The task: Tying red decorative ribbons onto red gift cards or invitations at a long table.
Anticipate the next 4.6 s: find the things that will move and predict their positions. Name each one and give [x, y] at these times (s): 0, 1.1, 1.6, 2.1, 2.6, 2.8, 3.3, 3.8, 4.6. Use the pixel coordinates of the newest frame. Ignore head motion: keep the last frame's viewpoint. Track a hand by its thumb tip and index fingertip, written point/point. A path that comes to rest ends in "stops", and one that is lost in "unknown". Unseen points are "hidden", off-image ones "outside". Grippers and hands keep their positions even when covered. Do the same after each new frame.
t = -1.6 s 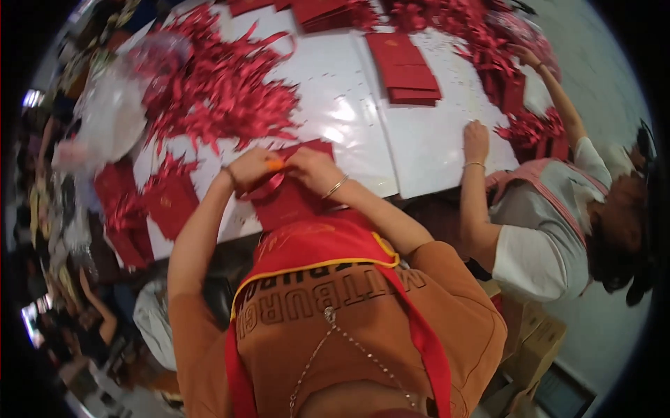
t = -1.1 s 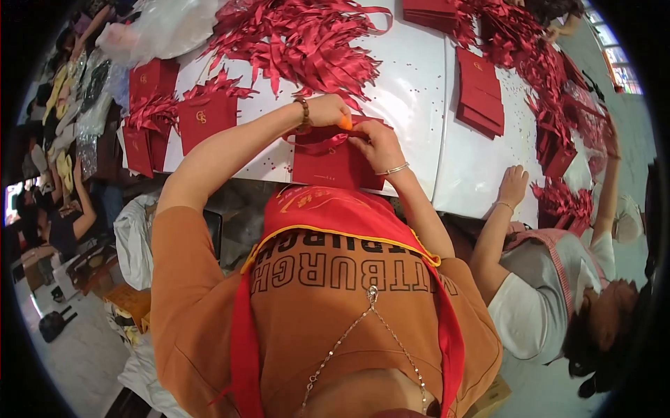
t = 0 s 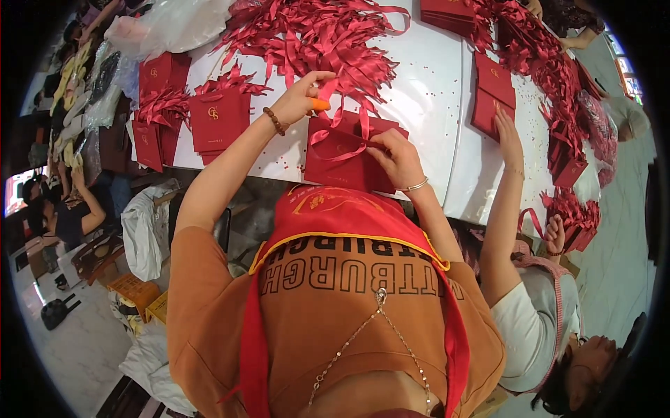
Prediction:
red paper gift bag with gold logo: [341, 154] [342, 153] [335, 137] [329, 142] [211, 119] [220, 111] [210, 111] [204, 104] [204, 104]
red paper gift bag with gold logo: hidden hidden [370, 173] [366, 165] [362, 157] stops
red satin ribbon: [341, 141] [337, 119] [353, 98] [342, 106] [210, 87] [225, 77] hidden hidden hidden
left hand: [325, 106]/[332, 84] [340, 87]/[344, 85] [324, 91]/[324, 78] [322, 126]/[315, 107] [198, 112]/[188, 100] [212, 100]/[204, 94] [246, 116]/[226, 95] [290, 80]/[287, 67] [266, 86]/[268, 76]
right hand: [371, 150]/[373, 141] [348, 150]/[351, 128] [360, 125]/[372, 110] [360, 111]/[367, 106] [355, 121]/[353, 117] [374, 126]/[374, 121] [379, 133]/[379, 128] [371, 142]/[378, 125] [359, 149]/[367, 129]

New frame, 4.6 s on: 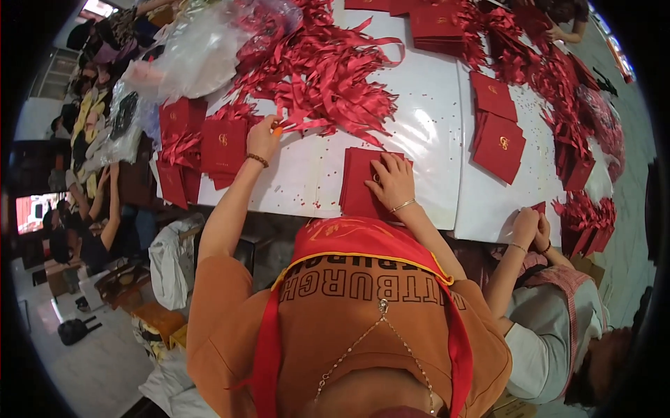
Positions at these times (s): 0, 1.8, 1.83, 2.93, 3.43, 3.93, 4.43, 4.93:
red paper gift bag with gold logo: [375, 185] [371, 187] [371, 188] [366, 192] [363, 191] [364, 182] [368, 185] [355, 189]
red satin ribbon: [297, 125] [317, 171] [317, 170] [323, 154] [331, 181] [342, 180] [336, 176] [331, 177]
left hand: [279, 128]/[279, 118] [359, 166]/[358, 162] [359, 166]/[358, 162] [355, 173]/[349, 162] [352, 166]/[348, 164] [349, 125]/[348, 132] [318, 142]/[314, 143] [347, 162]/[340, 163]
right hand: [369, 182]/[375, 161] [368, 170]/[368, 158] [367, 170]/[368, 158] [360, 173]/[362, 161] [365, 179]/[365, 172] [365, 181]/[365, 174] [367, 171]/[372, 162] [377, 179]/[377, 168]

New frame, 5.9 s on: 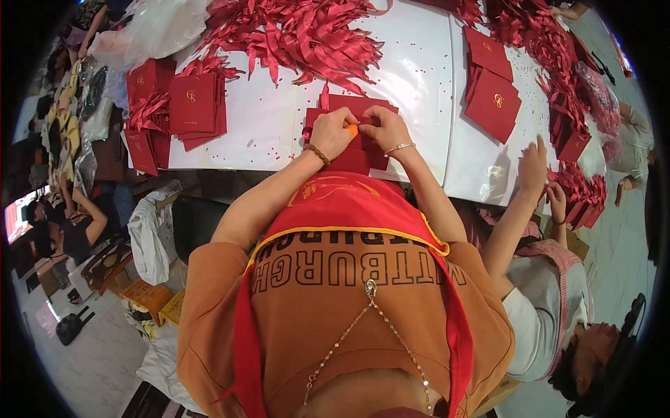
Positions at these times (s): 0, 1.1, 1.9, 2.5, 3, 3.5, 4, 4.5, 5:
red satin ribbon: [309, 132] [314, 129] [335, 129] [317, 125] [333, 128] [332, 138] [331, 138] [322, 121] [321, 127]
left hand: [352, 126]/[352, 120] [354, 131]/[357, 117] [346, 128]/[353, 119] [353, 133]/[356, 117] [347, 127]/[351, 119] [346, 116]/[342, 119] [346, 118]/[343, 122] [330, 85]/[329, 77] [328, 93]/[336, 90]
right hand: [362, 128]/[367, 118] [364, 129]/[363, 118] [360, 131]/[362, 120] [360, 129]/[362, 118] [358, 131]/[358, 120] [356, 132]/[355, 122] [353, 131]/[355, 123] [359, 129]/[359, 121] [352, 133]/[353, 123]

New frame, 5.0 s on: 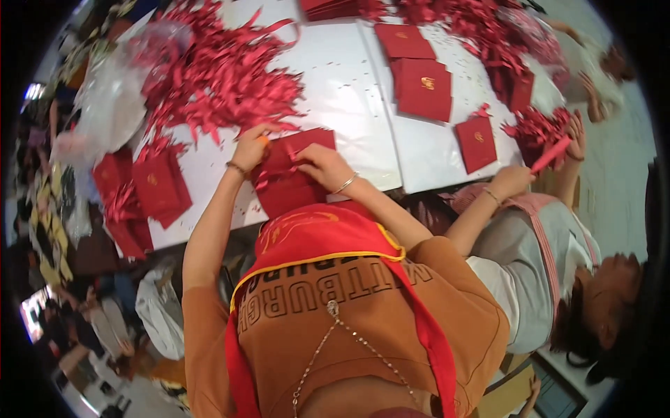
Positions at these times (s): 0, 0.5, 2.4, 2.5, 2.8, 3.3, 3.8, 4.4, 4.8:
red paper gift bag with gold logo: [288, 182] [293, 177] [310, 173] [309, 173] [310, 171] [311, 172] [305, 175] stops
red satin ribbon: [274, 171] [283, 169] [298, 127] [298, 127] [295, 124] [292, 123] [287, 125] stops
red satin ribbon: hidden hidden [243, 137] [243, 137] [232, 145] [228, 158] [241, 163] stops
left hand: [270, 138]/[277, 133] [293, 141]/[291, 150] [233, 144]/[233, 138] [231, 153]/[231, 147] [238, 165]/[234, 161] [257, 153]/[255, 152] [280, 152]/[279, 148] stops
right hand: [301, 168]/[299, 159] [306, 159]/[303, 148] [303, 163]/[300, 145] [302, 164]/[300, 144] [303, 157]/[300, 139] [301, 153]/[301, 138] [292, 156]/[291, 141] stops

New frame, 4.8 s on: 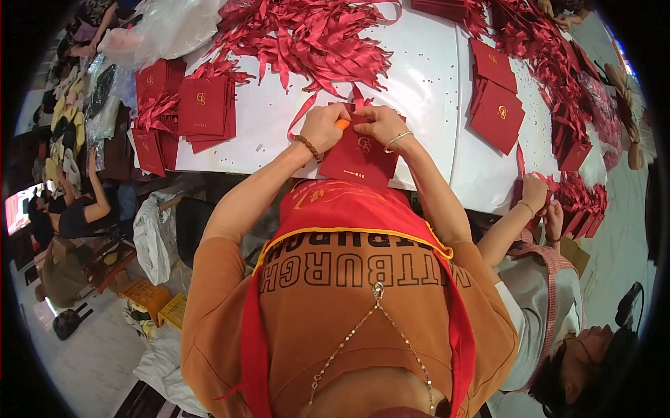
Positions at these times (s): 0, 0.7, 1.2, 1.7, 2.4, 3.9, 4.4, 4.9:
red satin ribbon: [303, 114] [304, 113] [304, 113] [304, 113] [312, 143] [318, 144] [321, 144] [326, 132]
left hand: [345, 122]/[345, 119] [342, 124]/[344, 120] [346, 122]/[347, 118] [348, 122]/[351, 120] [337, 115]/[335, 113] [342, 114]/[333, 114] [350, 109]/[342, 112] [306, 95]/[293, 94]

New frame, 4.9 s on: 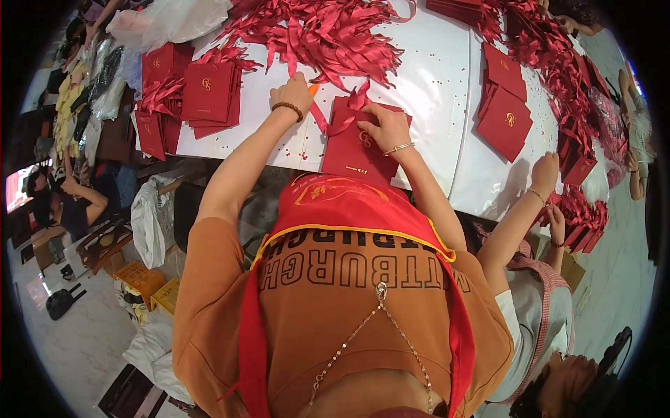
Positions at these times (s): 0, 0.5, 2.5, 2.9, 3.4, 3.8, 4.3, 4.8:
red paper gift bag with gold logo: [361, 144] [352, 143] [354, 147] [354, 148] [348, 147] [344, 142] [343, 144] [343, 148]
red satin ribbon: [360, 95] [350, 91] [351, 90] [352, 92] [337, 139] [342, 128] [340, 132] [346, 131]
left hand: [313, 86]/[299, 84] [328, 98]/[331, 88] [368, 123]/[372, 114] [373, 126]/[373, 118] [365, 119]/[358, 121] [360, 79]/[356, 89] [325, 108]/[329, 100] [365, 115]/[357, 114]
right hand: [361, 123]/[366, 113] [347, 120]/[352, 108] [380, 127]/[381, 116] [382, 130]/[383, 120] [374, 134]/[370, 123] [373, 137]/[370, 127] [372, 140]/[369, 129] [371, 130]/[370, 117]

